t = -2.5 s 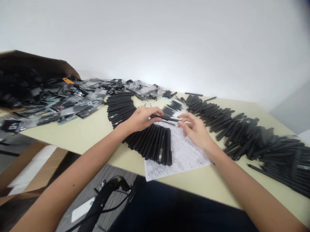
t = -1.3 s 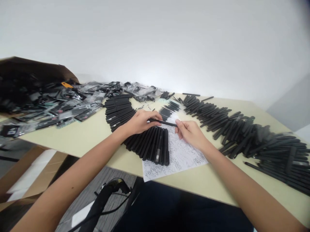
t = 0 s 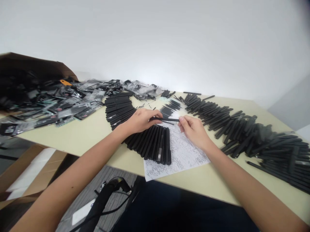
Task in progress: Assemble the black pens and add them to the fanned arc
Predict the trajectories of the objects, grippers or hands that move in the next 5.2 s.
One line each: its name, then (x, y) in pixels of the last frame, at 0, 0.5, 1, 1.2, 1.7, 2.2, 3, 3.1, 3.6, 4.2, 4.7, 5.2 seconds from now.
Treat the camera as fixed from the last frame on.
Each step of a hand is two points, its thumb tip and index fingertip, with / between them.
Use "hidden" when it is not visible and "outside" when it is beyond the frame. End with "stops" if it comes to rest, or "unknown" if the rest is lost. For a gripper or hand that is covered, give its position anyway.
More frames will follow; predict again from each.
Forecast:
black pen: (168, 120) (168, 121) (166, 123) (167, 122) (191, 126) (187, 130) (177, 140) (177, 142) (170, 146) stops
left hand: (162, 122)/(161, 119) (160, 121)/(158, 120) (167, 125)/(164, 124) (167, 125)/(166, 124) (160, 159)/(177, 120) (159, 168)/(178, 124) (162, 162)/(176, 120) (163, 159)/(175, 117) (166, 154)/(177, 117) (169, 147)/(177, 125) (168, 151)/(174, 128) (168, 145)/(172, 127)
right hand: (179, 117)/(180, 129) (178, 121)/(179, 130) (174, 122)/(176, 133) (175, 122)/(177, 132) (196, 106)/(195, 117) (189, 110)/(188, 119) (174, 120)/(177, 121) (171, 122)/(175, 123) (166, 125)/(170, 124) (168, 123)/(169, 124) (173, 125)/(178, 141) (170, 130)/(177, 142)

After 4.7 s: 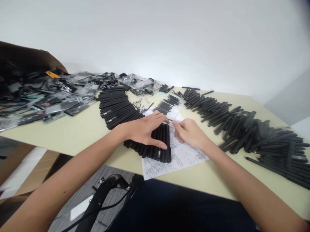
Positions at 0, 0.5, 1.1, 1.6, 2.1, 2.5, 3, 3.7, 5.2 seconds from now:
black pen barrel: hidden hidden hidden (177, 111) (174, 117) (173, 117) (174, 115) (176, 114) (176, 117)
left hand: (167, 148)/(173, 125) (168, 142)/(171, 123) (167, 136)/(172, 122) (166, 120)/(169, 104) (164, 117)/(162, 117) (166, 118)/(157, 119) (165, 118)/(158, 116) (161, 114)/(153, 121) (161, 117)/(152, 122)
right hand: (172, 121)/(177, 138) (169, 127)/(176, 139) (210, 116)/(215, 118) (190, 103)/(184, 108) (177, 111)/(177, 125) (176, 113)/(175, 123) (180, 109)/(180, 122) (184, 107)/(182, 122) (184, 109)/(183, 122)

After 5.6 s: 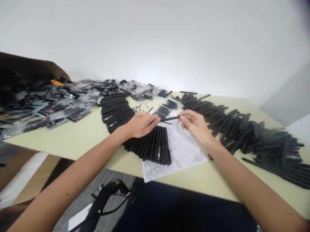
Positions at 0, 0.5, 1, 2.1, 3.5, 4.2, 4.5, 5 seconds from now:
black pen barrel: (171, 119) (175, 117) (190, 110) (189, 118) (185, 125) (185, 128) (187, 124) (186, 124)
black pen tip section: (158, 121) (158, 120) (154, 116) (149, 118) (153, 119) hidden hidden hidden
thin ink refill: hidden hidden (170, 113) (163, 120) stops
left hand: (160, 120)/(151, 125) (161, 117)/(151, 128) (160, 118)/(162, 117) (155, 119)/(152, 120) (156, 117)/(160, 117) (152, 113)/(155, 113) (153, 112)/(154, 114) (155, 117)/(157, 116)
right hand: (179, 116)/(179, 117) (183, 116)/(183, 114) (196, 107)/(196, 108) (194, 105)/(194, 113) (177, 126)/(176, 124) (178, 125)/(175, 126) (181, 124)/(181, 124) (182, 125)/(182, 125)

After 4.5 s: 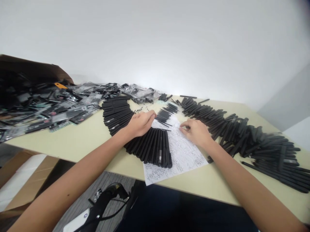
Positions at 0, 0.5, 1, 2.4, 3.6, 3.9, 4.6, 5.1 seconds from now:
black pen barrel: (187, 128) (187, 127) (189, 123) (189, 124) (178, 125) (173, 127) (172, 123) (171, 122)
black pen tip section: hidden hidden (153, 117) (156, 125) (156, 125) (155, 126) (154, 123) (153, 122)
left hand: (154, 115)/(156, 118) (156, 121)/(159, 119) (157, 121)/(156, 116) (163, 127)/(165, 126) (164, 128)/(165, 125) (165, 130)/(163, 126) (163, 126)/(160, 125) (163, 125)/(160, 124)
right hand: (182, 127)/(181, 128) (182, 128)/(182, 128) (190, 126)/(186, 124) (178, 120)/(183, 130) (177, 124)/(177, 124) (171, 127)/(170, 125) (172, 125)/(172, 123) (176, 123)/(175, 123)

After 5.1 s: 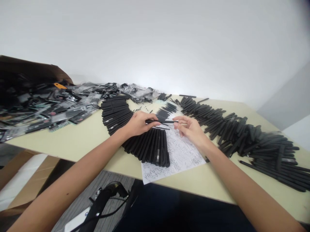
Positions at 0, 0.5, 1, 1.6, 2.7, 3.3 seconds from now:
left hand: (161, 124)/(158, 123) (160, 125)/(159, 123) (159, 124)/(158, 121) (160, 124)/(159, 121) (162, 125)/(160, 119) (164, 126)/(165, 117)
right hand: (174, 123)/(173, 122) (175, 120)/(175, 126) (174, 121)/(176, 129) (176, 119)/(176, 128) stops

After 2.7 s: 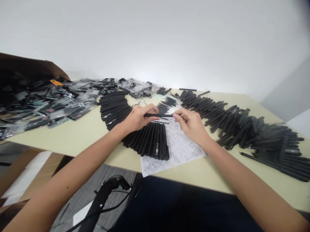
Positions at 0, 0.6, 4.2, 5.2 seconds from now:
black pen barrel: (168, 116) (168, 115) hidden (173, 123)
left hand: (160, 119)/(158, 113) (162, 119)/(163, 111) (173, 97)/(178, 102) (166, 121)/(166, 120)
right hand: (174, 114)/(174, 120) (175, 113)/(174, 119) (193, 131)/(192, 146) (171, 124)/(173, 130)

